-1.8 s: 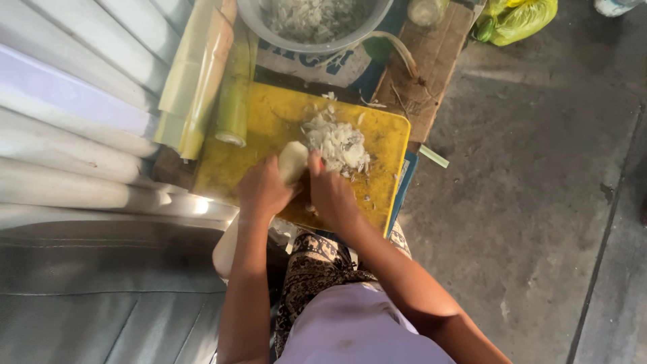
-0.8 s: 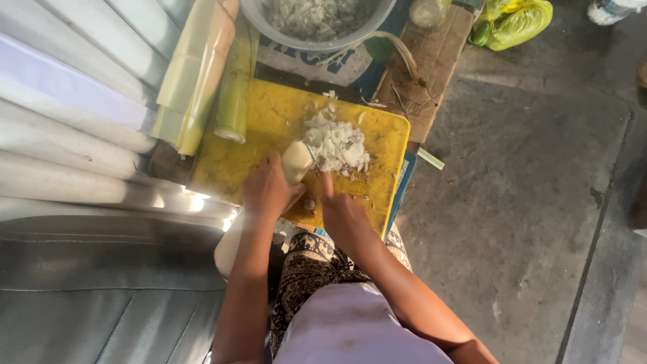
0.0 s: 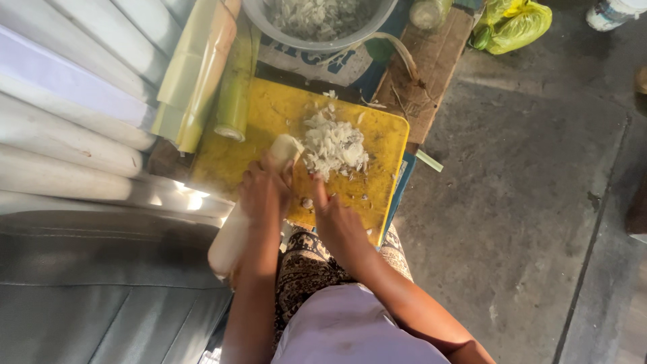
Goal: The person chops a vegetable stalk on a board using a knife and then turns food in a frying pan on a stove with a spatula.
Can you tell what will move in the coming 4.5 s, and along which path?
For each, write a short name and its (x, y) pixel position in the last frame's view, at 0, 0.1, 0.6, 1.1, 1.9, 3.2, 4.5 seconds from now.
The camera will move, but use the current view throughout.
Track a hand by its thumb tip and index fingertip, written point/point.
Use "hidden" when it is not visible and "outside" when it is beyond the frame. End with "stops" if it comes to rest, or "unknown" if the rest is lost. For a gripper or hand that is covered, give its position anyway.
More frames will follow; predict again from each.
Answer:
peeled white banana stalk: (251, 207) (248, 205) (248, 209) (247, 212) (249, 211) (249, 215) (252, 162)
red-handled knife: (313, 179) (311, 178) (312, 176) (307, 165) (307, 172) (318, 180) (353, 106)
left hand: (288, 161)/(262, 152) (288, 159)/(264, 158) (288, 159)/(264, 163) (289, 161)/(267, 160) (288, 159)/(264, 162) (293, 165)/(273, 168) (295, 149)/(269, 109)
right hand: (326, 206)/(321, 175) (319, 205)/(316, 172) (326, 210)/(320, 178) (322, 195)/(316, 165) (320, 203)/(316, 170) (329, 201)/(324, 172) (380, 148)/(397, 108)

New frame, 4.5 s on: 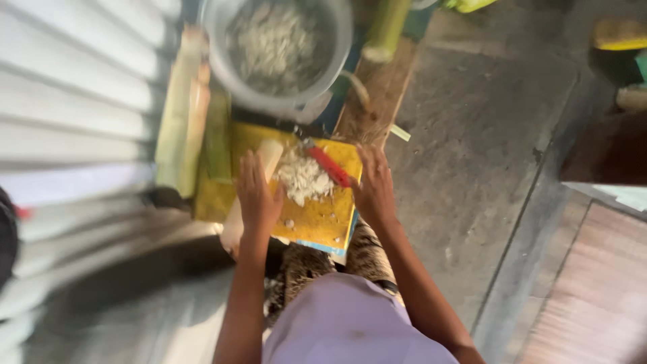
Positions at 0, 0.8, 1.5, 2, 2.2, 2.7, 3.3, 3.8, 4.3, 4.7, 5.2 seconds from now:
left hand: (283, 181)/(256, 153) (623, 98)/(644, 18) outside outside outside outside outside outside outside outside outside
right hand: (352, 178)/(362, 147) outside outside outside outside outside outside outside outside outside outside

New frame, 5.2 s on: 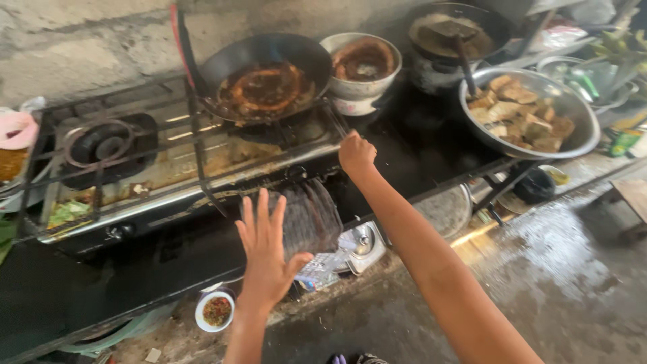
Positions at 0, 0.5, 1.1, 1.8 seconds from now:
metal tongs: (339, 120) (329, 139) (306, 74) (275, 91)
left hand: (311, 258)/(282, 198) (312, 256)/(268, 198) (287, 219)/(227, 167) (291, 202)/(233, 150)
right hand: (346, 145)/(354, 141) (344, 160)/(350, 166) (345, 87)/(353, 72) (303, 95)/(301, 89)

